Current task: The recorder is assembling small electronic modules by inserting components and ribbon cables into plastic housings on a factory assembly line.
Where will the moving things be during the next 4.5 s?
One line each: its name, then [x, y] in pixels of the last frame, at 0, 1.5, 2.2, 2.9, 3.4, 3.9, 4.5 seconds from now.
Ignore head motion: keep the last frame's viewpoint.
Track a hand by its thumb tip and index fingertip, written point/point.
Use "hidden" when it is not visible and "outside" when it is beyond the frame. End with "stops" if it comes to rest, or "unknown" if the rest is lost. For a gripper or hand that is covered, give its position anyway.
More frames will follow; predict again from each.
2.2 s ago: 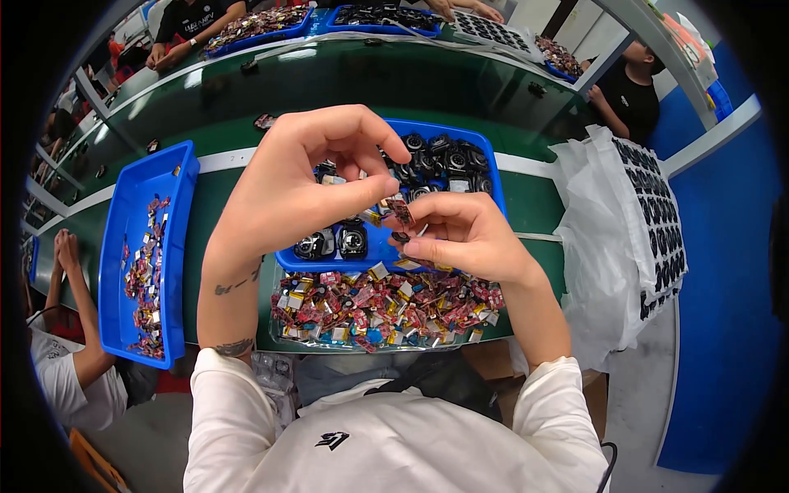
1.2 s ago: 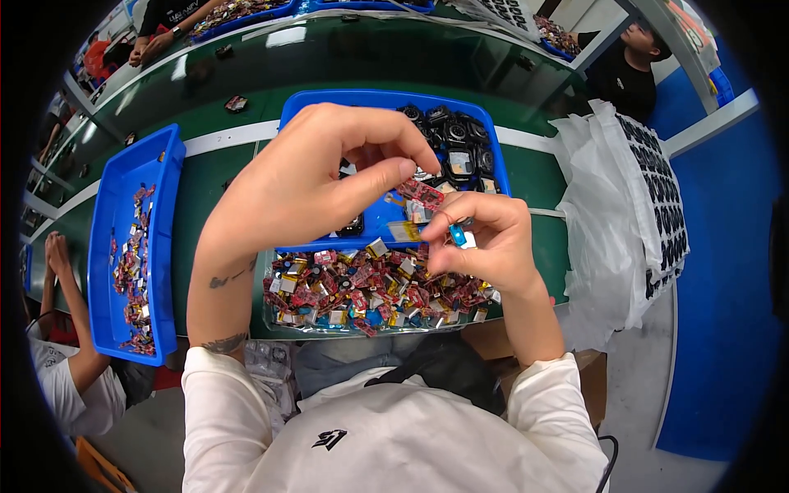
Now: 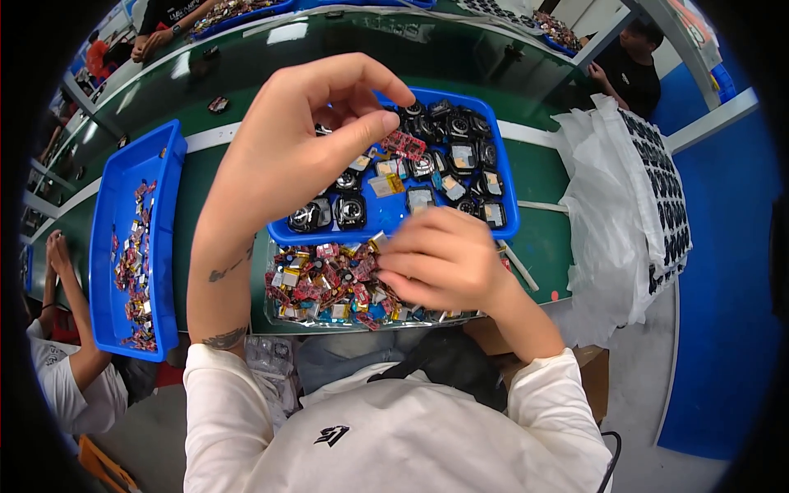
red circuit board with battery: [402, 144] [376, 97] [371, 109] [318, 83] [323, 93] [343, 97] [344, 105]
black plastic housing: [391, 169] [391, 169] [391, 169] [388, 184] [413, 79] [399, 96] [400, 96]
left hand: [389, 122]/[398, 103] [405, 119]/[397, 113] [407, 132]/[406, 125] [365, 86]/[368, 83] [368, 94]/[364, 97] [377, 93]/[369, 101] [378, 95]/[367, 104]
right hand: [390, 267]/[396, 261] [432, 110]/[435, 100] [428, 105]/[425, 109] [385, 177]/[378, 159] [424, 74]/[428, 64] [401, 103]/[394, 75] [399, 103]/[391, 85]

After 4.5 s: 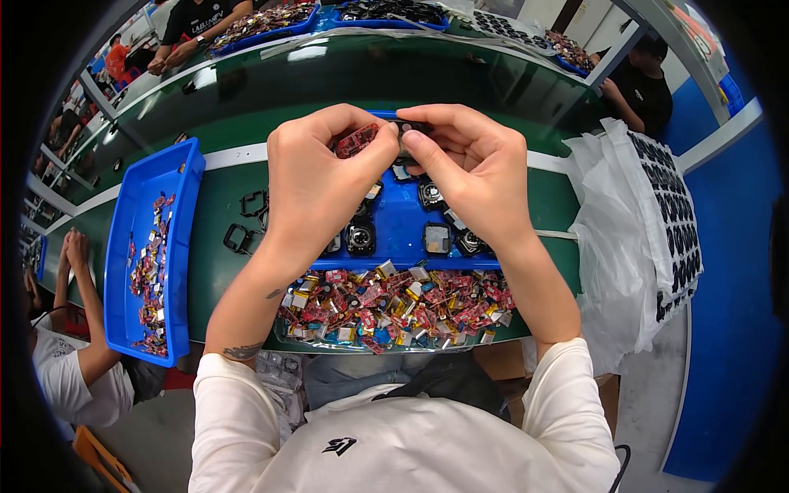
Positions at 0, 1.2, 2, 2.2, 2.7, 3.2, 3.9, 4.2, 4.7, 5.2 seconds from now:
red circuit board with battery: [355, 141] [465, 119] [352, 70] [274, 97] [257, 106] [223, 127] stops
black plastic housing: [408, 133] [461, 117] [359, 74] [280, 97] [261, 105] [223, 127] stops
red circuit board with battery: hidden hidden hidden hidden hidden [343, 283] [355, 240] [341, 239] [332, 237] [317, 240]
left hand: [391, 128]/[381, 136] [408, 138]/[405, 140] [340, 77]/[335, 85] [276, 95]/[261, 110] [297, 137]/[296, 144] [333, 282]/[332, 268] [336, 240]/[328, 236] [340, 237]/[335, 232] [324, 238]/[312, 236] [314, 229]/[302, 221]
right hand: [411, 136]/[403, 117] [441, 124]/[442, 106] [447, 102]/[492, 47] [478, 92]/[484, 73] [450, 109]/[467, 118] [404, 172]/[418, 169] [373, 251]/[375, 240] [359, 249]/[360, 235] [368, 240]/[352, 226] [349, 215]/[353, 206]

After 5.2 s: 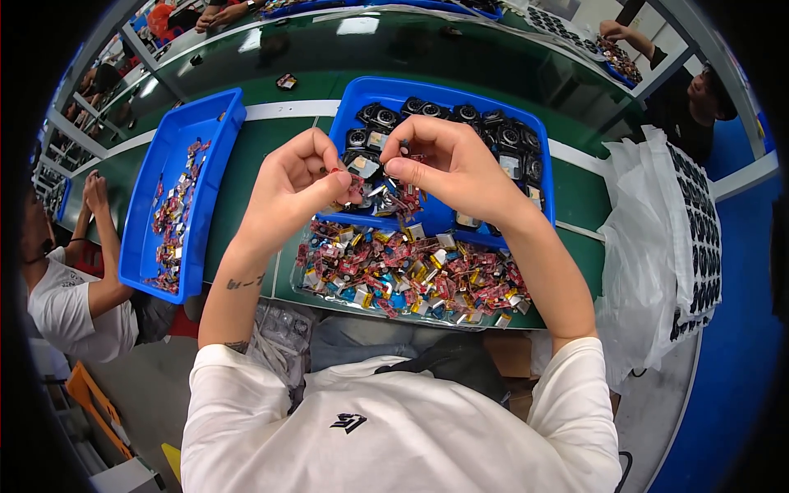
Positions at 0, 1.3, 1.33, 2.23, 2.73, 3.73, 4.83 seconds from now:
red circuit board with battery: [350, 190] [413, 75] [412, 76] [414, 80] [393, 60] [402, 82] [405, 86]
black plastic housing: [472, 169] [472, 169] [472, 169] [472, 169] [469, 159] [433, 194] [433, 194]
left hand: [349, 179]/[338, 170] [444, 97]/[442, 101] [445, 99]/[442, 103] [448, 100]/[445, 105] [433, 77]/[434, 81] [439, 92]/[437, 95] [440, 86]/[438, 89]
right hand: [386, 169]/[390, 162] [483, 98]/[474, 98] [483, 98]/[475, 98] [477, 108]/[481, 108] [476, 168]/[467, 146] [462, 101]/[455, 92] [455, 99]/[456, 80]

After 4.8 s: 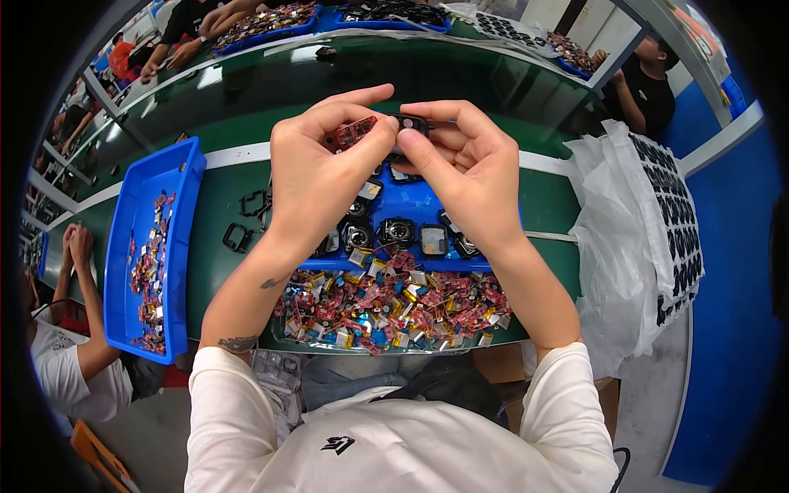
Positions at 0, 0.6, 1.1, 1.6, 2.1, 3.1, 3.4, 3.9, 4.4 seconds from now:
red circuit board with battery: [353, 132] [418, 121] [420, 122] [422, 124] [390, 94] [312, 103] [280, 110] stops
black plastic housing: [411, 131] [439, 120] [442, 121] [439, 122] [404, 103] [316, 106] [280, 111] stops
red circuit board with battery: hidden hidden hidden hidden hidden [398, 196] [409, 163] [429, 142] [415, 136]
red circuit board with battery: hidden hidden hidden hidden hidden [396, 224] [405, 193] [387, 217] [387, 217]
red circuit board with battery: hidden hidden hidden hidden hidden [395, 231] [398, 198] [380, 244] [380, 244]
left hand: [391, 122]/[389, 124] [408, 134]/[402, 130] [409, 132]/[407, 128] [411, 129]/[405, 125] [379, 93]/[375, 101] [348, 80]/[351, 98] [396, 174]/[395, 143] [401, 160]/[395, 140] [381, 124]/[380, 122]
right hand: [406, 134]/[406, 113] [440, 110]/[446, 95] [442, 117]/[445, 96] [436, 122]/[443, 103] [457, 102]/[432, 98] [402, 185]/[398, 186] [417, 134]/[412, 137] [430, 116]/[422, 118] [422, 137]/[407, 125]

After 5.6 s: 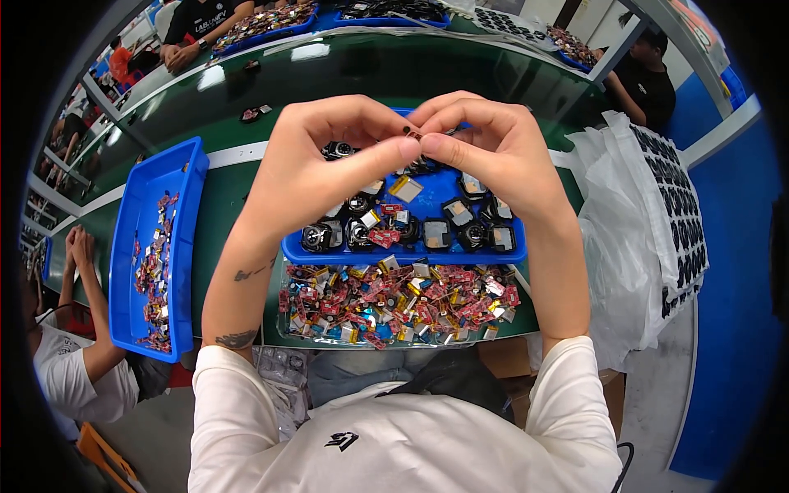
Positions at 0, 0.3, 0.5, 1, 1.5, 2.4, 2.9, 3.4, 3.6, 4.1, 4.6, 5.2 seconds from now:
red circuit board with battery: [413, 133] [410, 143] [408, 150] [413, 128] [363, 138] [355, 131] [267, 117] [256, 114] [305, 117] [340, 118] [389, 111] [402, 88]
black plastic housing: hidden hidden hidden hidden hidden hidden [391, 162] [366, 128] [367, 127] [386, 123] [409, 121] [417, 92]
left hand: [410, 147]/[407, 134] [387, 125]/[386, 129] [393, 127]/[391, 129] [397, 138]/[386, 132] [399, 156]/[395, 139] [394, 134]/[394, 137] [365, 110]/[365, 117] [365, 113]/[367, 119] [380, 130]/[375, 133] [382, 128]/[379, 131] [390, 132]/[382, 133] [395, 118]/[389, 115]
right hand: [424, 144]/[418, 130] [426, 146]/[420, 140] [424, 149]/[419, 142] [431, 143]/[423, 133] [427, 134]/[425, 133] [435, 118]/[431, 128] [409, 169]/[391, 154] [386, 148]/[391, 135] [397, 142]/[392, 117] [399, 138]/[391, 118] [420, 114]/[414, 106] [423, 112]/[415, 95]

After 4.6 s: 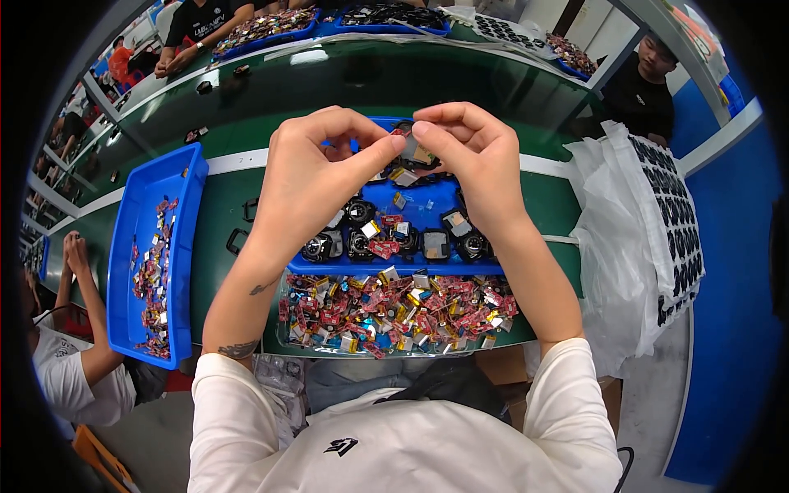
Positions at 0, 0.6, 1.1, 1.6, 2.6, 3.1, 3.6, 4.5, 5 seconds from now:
red circuit board with battery: [398, 136] [412, 114] [289, 107] [277, 113] stops
black plastic housing: [418, 147] [427, 119] [291, 109] [277, 114] stops
red circuit board with battery: [390, 222] [390, 222] [390, 222] [392, 222] [428, 153] [402, 158] [415, 164] [379, 125] [368, 127]
left hand: [392, 145]/[383, 145] [396, 131]/[390, 128] [287, 105]/[274, 118] [334, 149]/[326, 158] [417, 142]/[409, 135] [412, 170]/[412, 145] [424, 162]/[422, 160] [387, 121]/[388, 127] [379, 121]/[379, 127]
right hand: [421, 127]/[415, 118] [424, 126]/[417, 108] [409, 160]/[404, 146] [408, 231]/[405, 215] [426, 177]/[437, 173] [448, 148]/[445, 142] [455, 151]/[452, 155] [448, 183]/[451, 182] [443, 174]/[437, 149]

